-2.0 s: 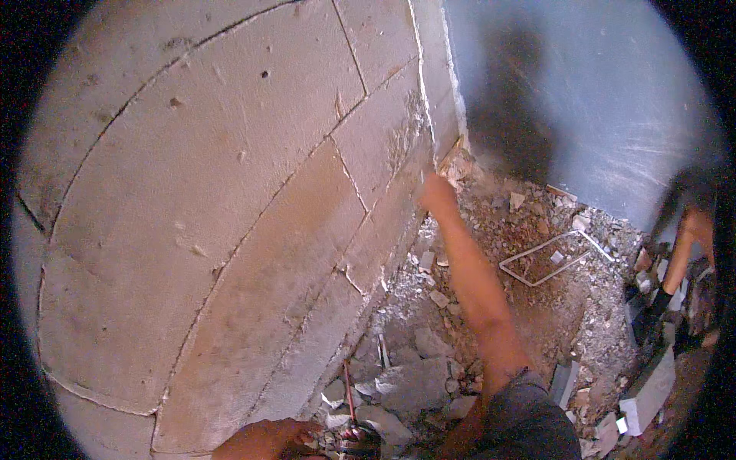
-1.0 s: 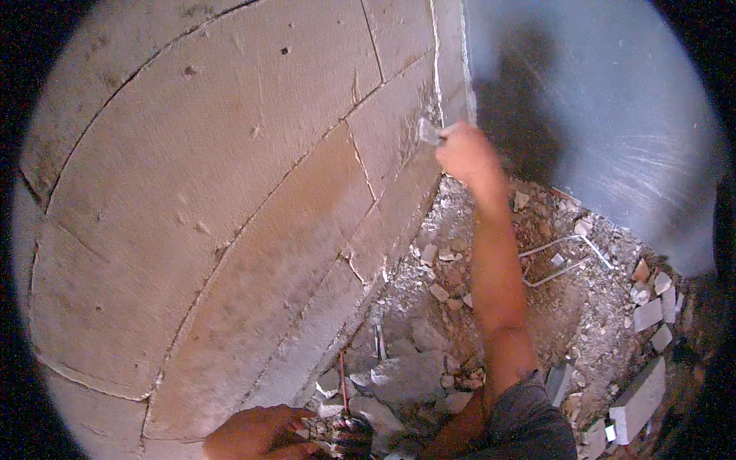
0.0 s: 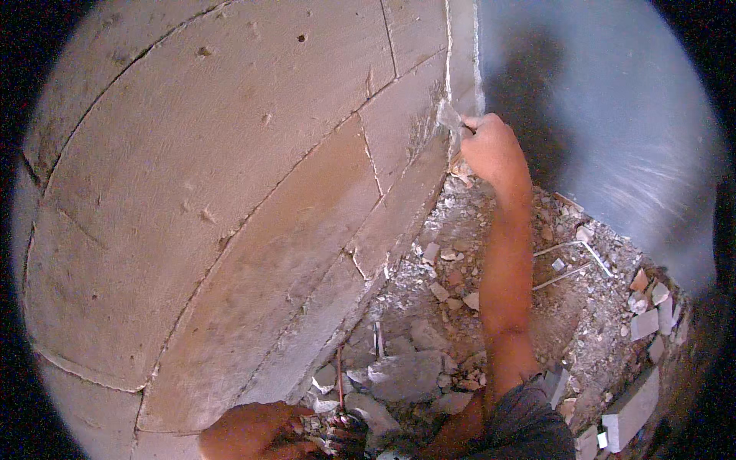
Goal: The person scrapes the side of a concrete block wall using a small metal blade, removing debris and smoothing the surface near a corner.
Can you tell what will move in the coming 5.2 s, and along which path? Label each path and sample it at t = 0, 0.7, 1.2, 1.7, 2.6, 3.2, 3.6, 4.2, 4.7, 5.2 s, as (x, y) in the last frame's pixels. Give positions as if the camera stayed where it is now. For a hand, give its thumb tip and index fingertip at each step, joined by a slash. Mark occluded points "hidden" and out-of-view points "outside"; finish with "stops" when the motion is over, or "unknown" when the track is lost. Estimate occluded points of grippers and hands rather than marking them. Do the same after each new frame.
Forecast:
metal scraper with black and green handle: (459, 123) (468, 125) (447, 120) (451, 132) (440, 135) (433, 137) (434, 130) (436, 131) (440, 132) (441, 143)
left hand: (306, 451)/(306, 416) (299, 441)/(290, 410) (308, 452)/(303, 413) (308, 454)/(306, 419) (311, 452)/(309, 420) (306, 453)/(304, 417) (307, 453)/(303, 416) (309, 451)/(309, 416) (314, 453)/(313, 417) (312, 453)/(307, 421)
right hand: (465, 138)/(459, 127) (470, 137)/(470, 122) (456, 134)/(452, 123) (448, 142)/(454, 136) (423, 163)/(425, 162) (429, 153)/(434, 148) (435, 148)/(435, 134) (436, 147)/(436, 139) (443, 146)/(443, 136) (439, 155)/(443, 147)

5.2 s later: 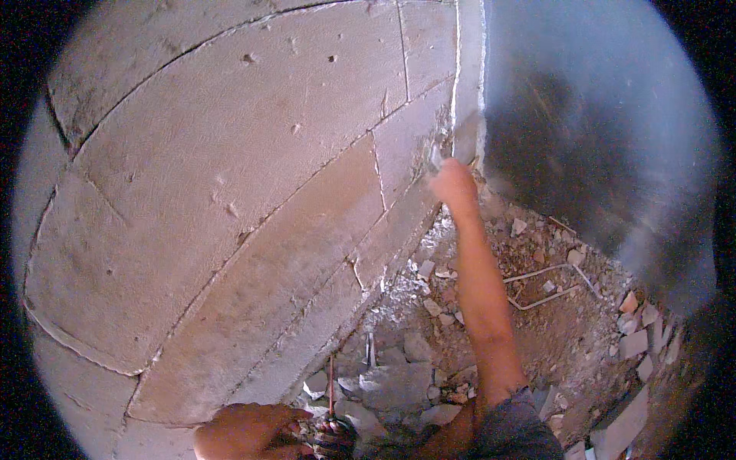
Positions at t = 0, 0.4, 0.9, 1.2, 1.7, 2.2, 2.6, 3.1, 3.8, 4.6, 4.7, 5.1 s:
metal scraper with black and green handle: (440, 164) (435, 152) (461, 160) (437, 180) (433, 172) (429, 169) (448, 163) (449, 161) (434, 177) (461, 158) (447, 161) (455, 157)
left hand: (305, 451)/(299, 420) (305, 453)/(304, 424) (307, 455)/(304, 424) (306, 450)/(304, 419) (305, 457)/(304, 421) (316, 455)/(314, 417) outside/(314, 423) outside/(302, 432) (318, 458)/(320, 423) outside/(313, 428) stops
right hand: (438, 176)/(443, 169) (429, 171)/(433, 163) (469, 170)/(462, 159) (433, 188)/(436, 181) (436, 177)/(431, 173) (431, 180)/(433, 176) (453, 170)/(449, 169) (452, 166)/(445, 171) (427, 176)/(437, 192) (463, 161)/(457, 150) (452, 167)/(446, 169) (456, 160)/(450, 150)

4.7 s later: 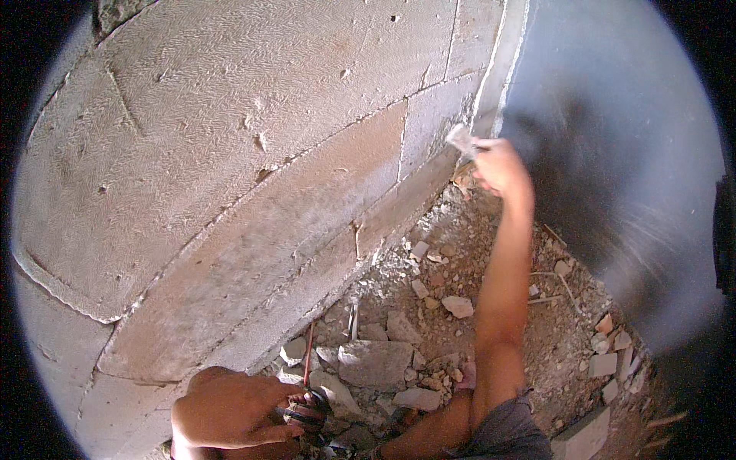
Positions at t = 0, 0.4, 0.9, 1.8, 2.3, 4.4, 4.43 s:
metal scraper with black and green handle: (471, 148) (480, 146) (477, 150) (475, 138) (459, 141) hidden hidden
left hand: (298, 434)/(298, 395) (294, 435)/(299, 398) (294, 430)/(291, 393) (296, 432)/(292, 393) (291, 432)/(289, 394) (384, 436)/(388, 400) (383, 438)/(384, 403)
right hand: (476, 155)/(468, 155) (481, 148)/(475, 138) (478, 155)/(474, 147) (471, 137)/(474, 141) (454, 147)/(456, 149) (542, 156)/(533, 146) (539, 158)/(530, 149)

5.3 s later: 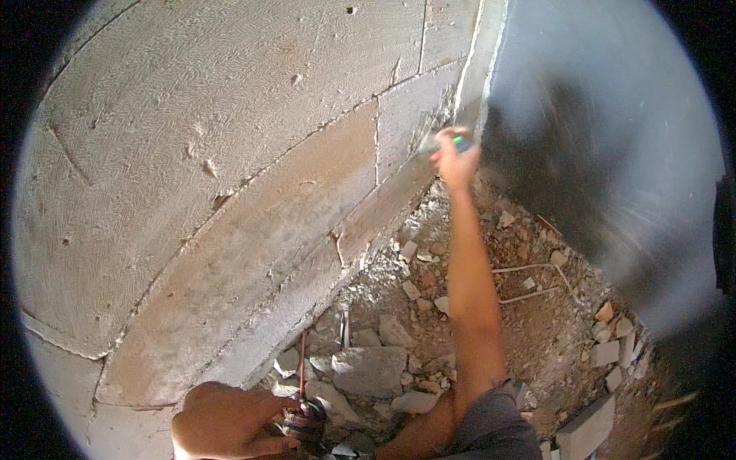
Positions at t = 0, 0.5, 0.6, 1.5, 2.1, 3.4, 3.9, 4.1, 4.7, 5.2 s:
metal scraper with black and green handle: (444, 141) (481, 115) (448, 133) (515, 93) (482, 106) (455, 136) (561, 141) (565, 145) (589, 158) (602, 166)
left hand: (294, 448)/(289, 415) (282, 441)/(278, 403) (283, 440)/(278, 401) (289, 436)/(286, 395) outside/(305, 421) outside/(328, 457) outside/(298, 448) outside outside (526, 443)/(524, 427)
right hand: (449, 135)/(449, 136) (478, 114)/(478, 113) (448, 125)/(450, 125) (526, 80)/(519, 86) (491, 94)/(488, 102) (458, 125)/(456, 126) (554, 117)/(546, 124) (562, 123)/(554, 130) (581, 145)/(578, 147) (616, 166)/(609, 158)

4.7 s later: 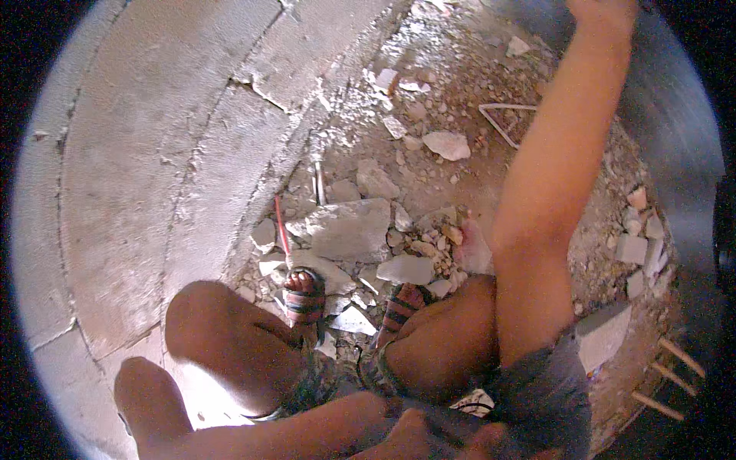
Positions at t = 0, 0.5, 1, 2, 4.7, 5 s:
left hand: outside/(376, 449) outside/(460, 435) (486, 245)/(482, 242) (458, 85)/(445, 84) (511, 88)/(497, 86) (503, 104)/(478, 96)

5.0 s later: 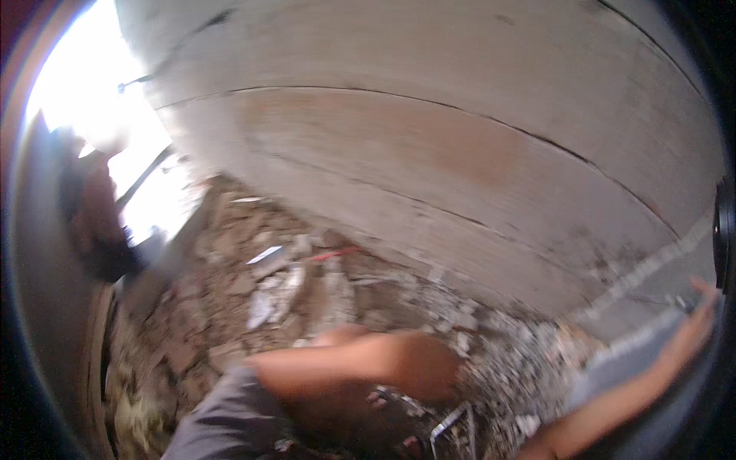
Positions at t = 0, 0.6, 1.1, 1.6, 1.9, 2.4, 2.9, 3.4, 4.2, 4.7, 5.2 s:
metal scraper with black and green handle: (679, 302) (669, 301) (679, 327) (675, 318) (652, 290) (652, 286) (645, 281) (643, 282) (683, 329) (674, 315) (647, 287)
left hand: (436, 394)/(442, 376) (398, 433)/(389, 397) (378, 419)/(387, 395) (361, 417)/(384, 387) (375, 423)/(391, 392) (386, 429)/(396, 396) (378, 432)/(387, 399) (384, 430)/(394, 397) (384, 435)/(400, 401) (373, 435)/(393, 401) (371, 433)/(390, 401)
right hand: (699, 293)/(701, 289) (697, 319)/(685, 315) unknown

